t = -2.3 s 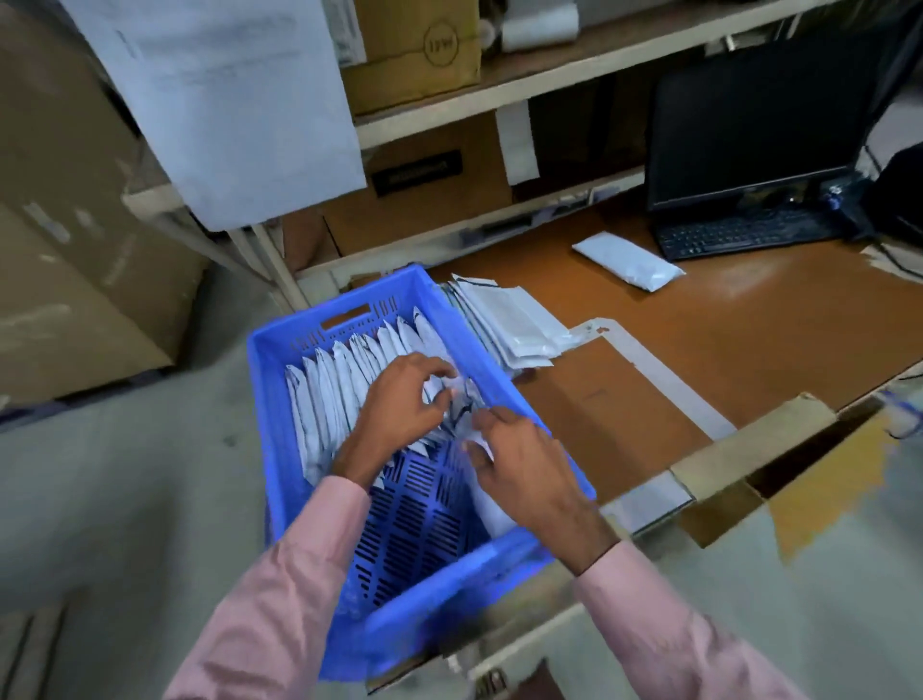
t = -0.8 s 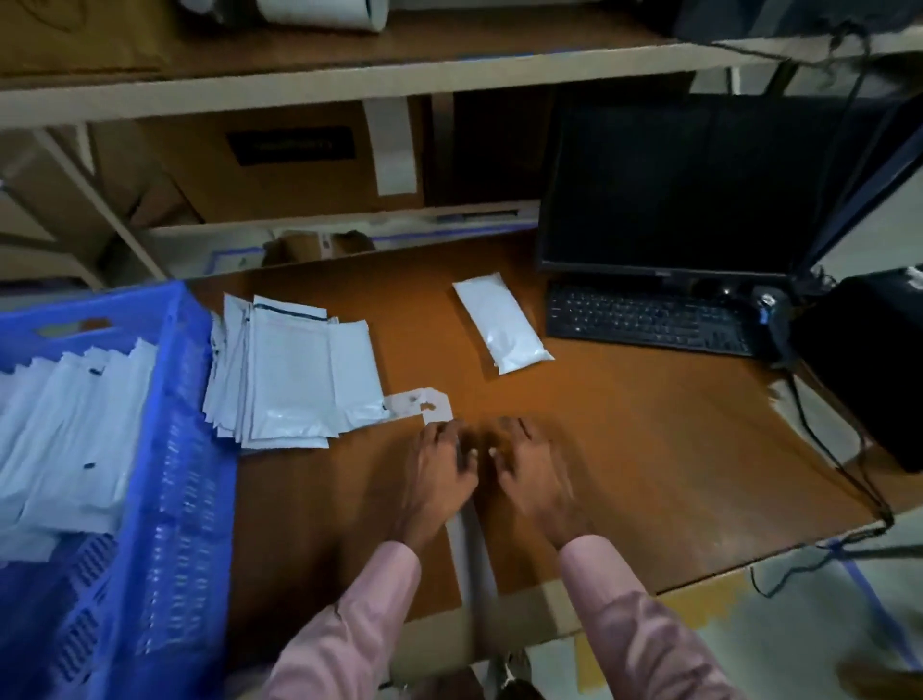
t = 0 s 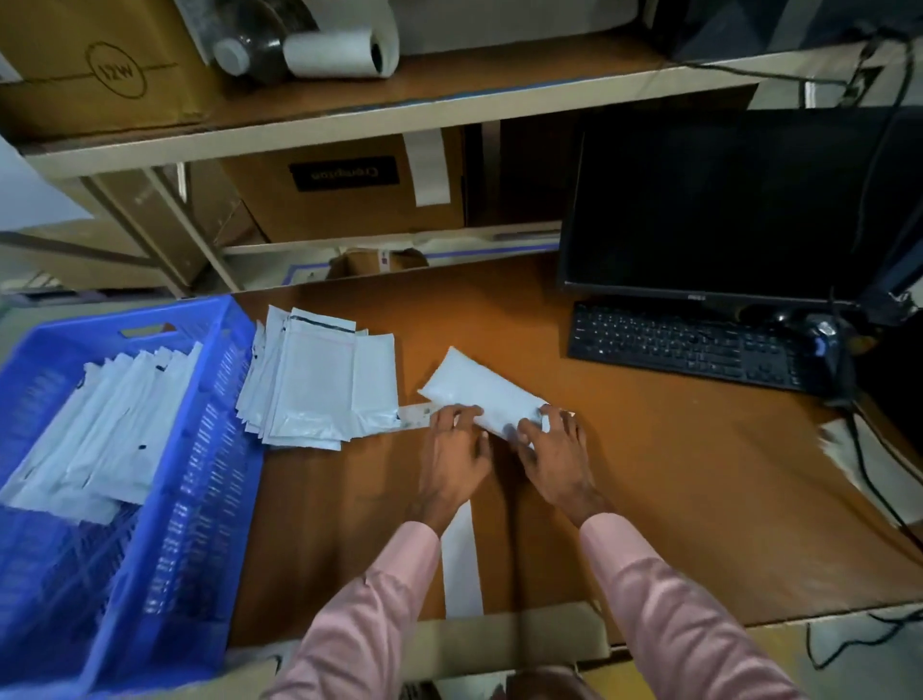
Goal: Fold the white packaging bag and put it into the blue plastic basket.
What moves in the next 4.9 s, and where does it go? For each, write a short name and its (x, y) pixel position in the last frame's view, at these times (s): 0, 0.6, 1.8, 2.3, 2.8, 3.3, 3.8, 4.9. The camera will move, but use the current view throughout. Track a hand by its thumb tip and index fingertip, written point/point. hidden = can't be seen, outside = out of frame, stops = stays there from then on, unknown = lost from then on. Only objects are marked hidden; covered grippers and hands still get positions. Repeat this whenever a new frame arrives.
puffy white packaging bag: (485, 395) (456, 536) (447, 545) (456, 541) (454, 542) (453, 550) (456, 543) (444, 539)
left hand: (481, 437)/(480, 415) (442, 547)/(440, 512) (406, 531)/(407, 495) (403, 532)/(411, 500) (426, 530)/(427, 499) (428, 526)/(424, 489) (427, 526)/(430, 493) (404, 533)/(407, 503)
right hand: (520, 443)/(519, 431) (512, 589)/(494, 537) (437, 528)/(440, 488) (435, 529)/(443, 498) (468, 523)/(473, 497) (472, 520)/(474, 485) (466, 521)/(469, 493) (438, 530)/(449, 499)

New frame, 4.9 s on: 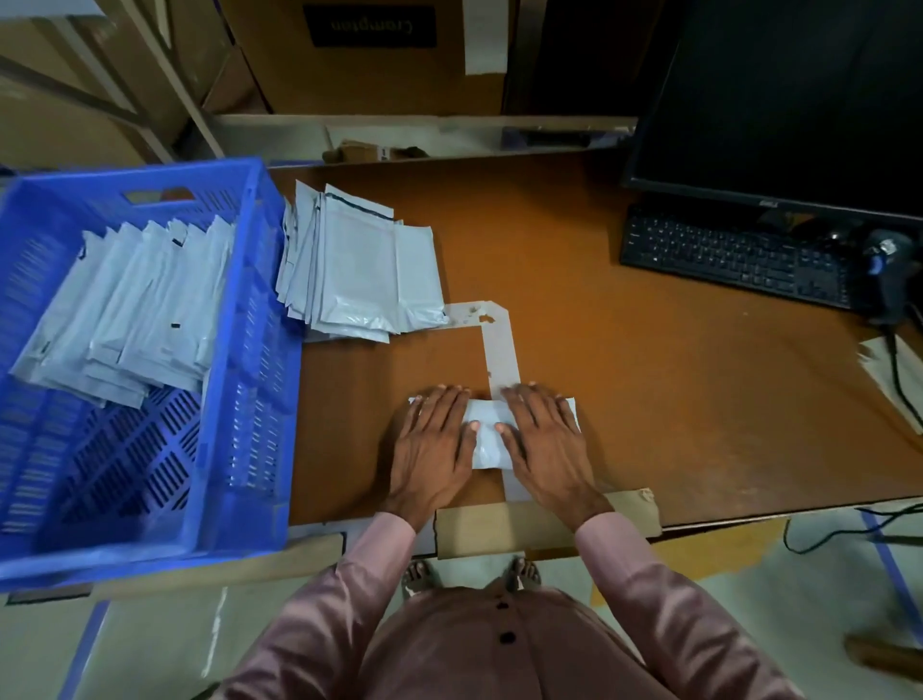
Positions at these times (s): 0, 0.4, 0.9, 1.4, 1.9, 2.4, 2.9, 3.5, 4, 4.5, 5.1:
puffy white packaging bag: (492, 433) (491, 431) (490, 430) (489, 431) (492, 433) (495, 432) (490, 433) (490, 422) (478, 435) (478, 434) (471, 434)
left hand: (467, 423)/(463, 396) (468, 422)/(467, 388) (467, 422)/(464, 388) (483, 416)/(479, 386) (493, 420)/(489, 388) (496, 420)/(491, 389) (479, 420)/(486, 388) (450, 449)/(458, 422) (457, 430)/(451, 402) (457, 425)/(454, 393) (460, 428)/(458, 397)
right hand: (504, 420)/(508, 393) (508, 419)/(506, 386) (507, 418)/(506, 381) (533, 412)/(529, 381) (534, 415)/(530, 383) (532, 412)/(530, 383) (528, 421)/(523, 396) (536, 453)/(521, 423) (500, 425)/(504, 396) (503, 421)/(502, 386) (504, 418)/(502, 389)

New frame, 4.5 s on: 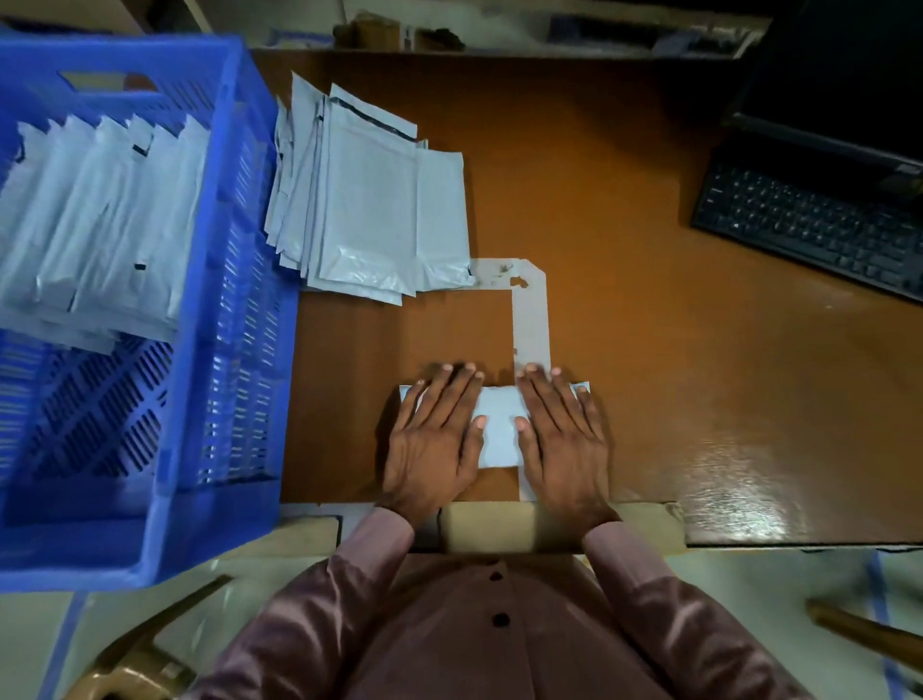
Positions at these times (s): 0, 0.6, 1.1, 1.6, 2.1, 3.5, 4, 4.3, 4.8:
puffy white packaging bag: (496, 426) (488, 423) (477, 448) (379, 532) outside (139, 430) (146, 413) (148, 408) (151, 418)
left hand: (474, 415)/(473, 373) (477, 417)/(477, 378) (473, 445)/(483, 393) (300, 479)/(374, 459) (4, 320)/(23, 293) (111, 390)/(165, 380) (131, 321)/(157, 330) (132, 329)/(154, 322) (142, 289)/(171, 286)
right hand: (527, 415)/(531, 372) (529, 411)/(529, 373) (507, 450)/(526, 398) (384, 612)/(427, 513) outside/(16, 399) (113, 458)/(177, 411) (115, 475)/(176, 420) (141, 471)/(182, 413) (71, 394)/(119, 358)

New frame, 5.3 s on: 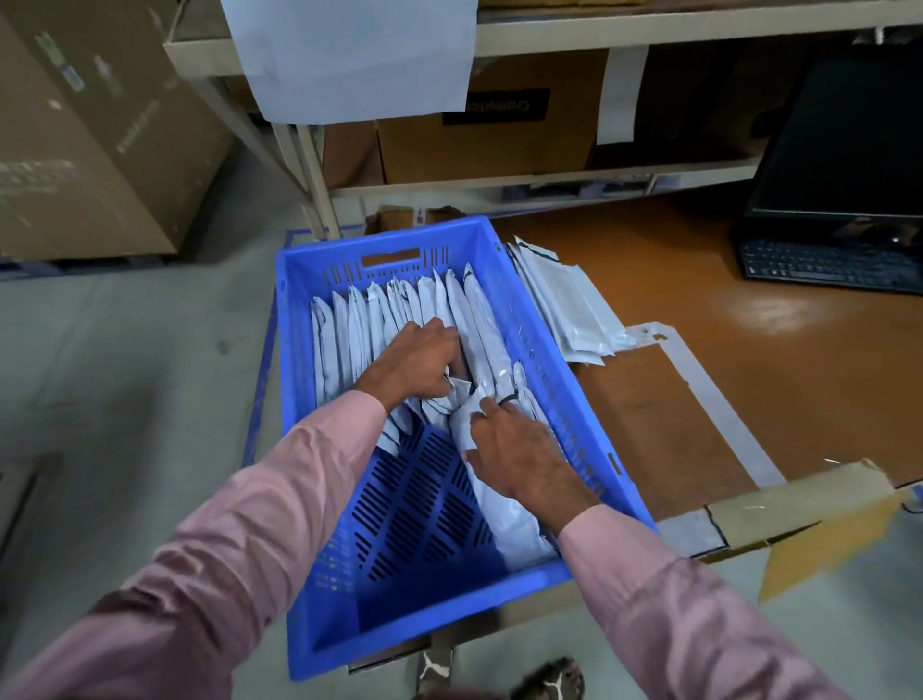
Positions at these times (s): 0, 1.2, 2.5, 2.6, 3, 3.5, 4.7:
puffy white packaging bag: (495, 483) (496, 485) (499, 483) (497, 482) (498, 481) (493, 480) (519, 469)
left hand: (448, 387)/(457, 378) (453, 395)/(460, 389) (463, 388)/(490, 366) (469, 380)/(492, 355) (482, 380)/(491, 343) (495, 372)/(503, 336) (676, 425)/(676, 386)
right hand: (467, 449)/(481, 422) (463, 453)/(474, 426) (471, 445)/(485, 427) (471, 443)/(479, 425) (478, 445)/(476, 420) (475, 502)/(464, 418) (720, 406)/(718, 377)

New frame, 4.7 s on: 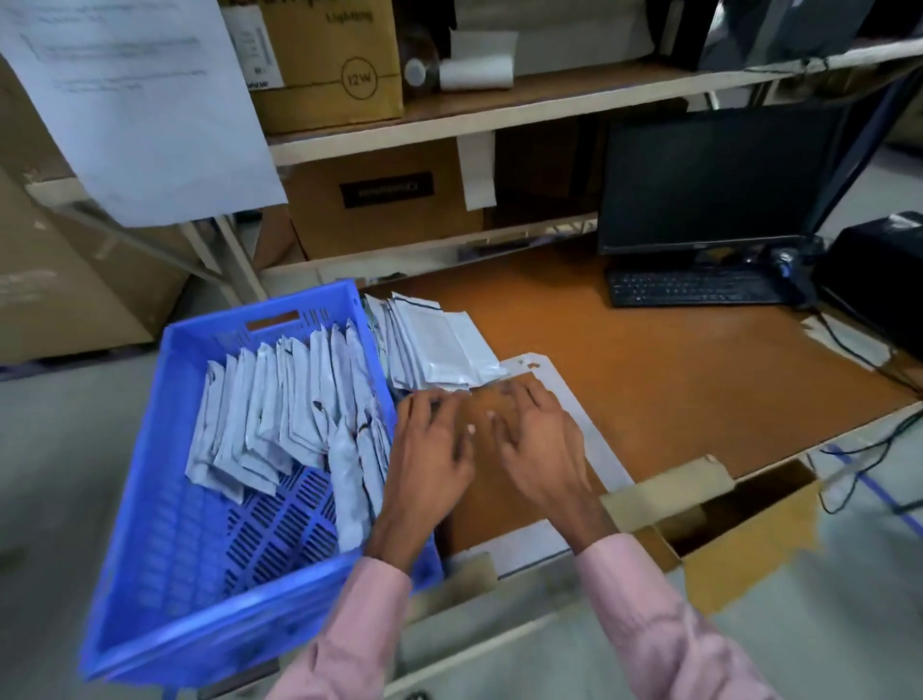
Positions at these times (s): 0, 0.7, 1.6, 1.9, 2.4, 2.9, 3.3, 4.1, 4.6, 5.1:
flat white bag with black strip: (434, 341) (434, 341) (534, 382) (576, 428) stops
left hand: (463, 431)/(462, 398) (478, 402)/(456, 377) (540, 406)/(499, 414) (565, 433)/(512, 431) (594, 424)/(570, 403) (582, 425)/(561, 399) (582, 429)/(561, 400) (568, 429)/(545, 402) stops
right hand: (495, 411)/(501, 387) (493, 388)/(487, 376) (591, 402)/(580, 394) (644, 418)/(632, 413) (614, 417)/(606, 397) (611, 419)/(600, 393) (609, 423)/(598, 394) (590, 422)/(581, 393) stops

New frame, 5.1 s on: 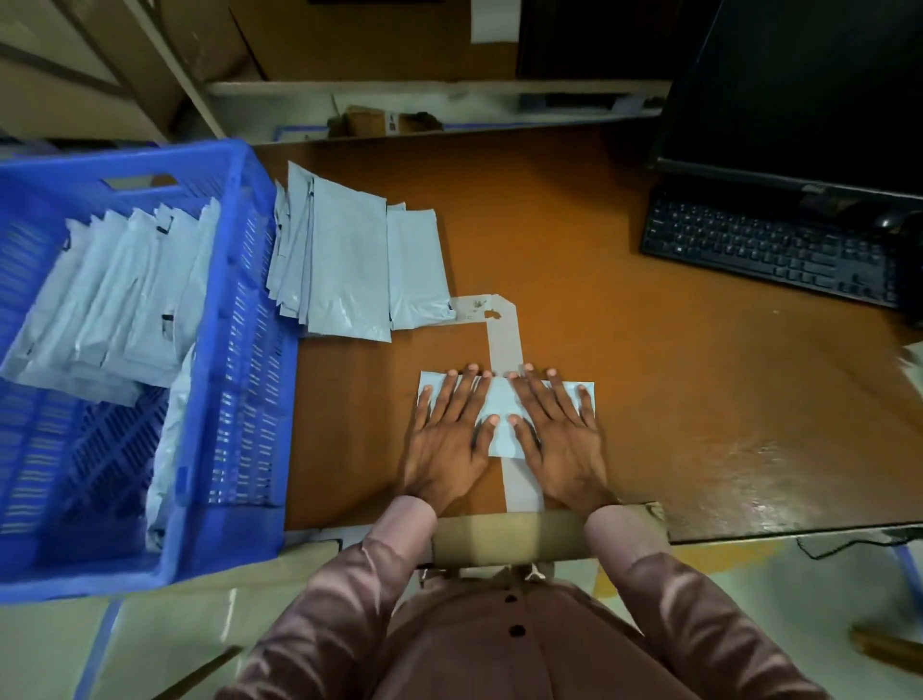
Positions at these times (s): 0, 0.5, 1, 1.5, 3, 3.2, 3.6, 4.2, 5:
flat white bag with black strip: (505, 416) (490, 442) (493, 423) (494, 418) (495, 422) (495, 421) (496, 419) (496, 431) (478, 458)
left hand: (490, 418)/(482, 375) (492, 416)/(488, 395) (486, 471)/(480, 444) (481, 421)/(470, 377) (484, 432)/(474, 385) (482, 431)/(474, 384) (483, 431)/(476, 384) (470, 443)/(460, 396) (444, 482)/(426, 476)
right hand: (519, 418)/(522, 376) (539, 414)/(529, 374) (551, 475)/(536, 444) (520, 421)/(521, 379) (518, 428)/(518, 385) (517, 426)/(518, 382) (516, 427)/(518, 382) (535, 445)/(539, 399) (498, 495)/(524, 448)

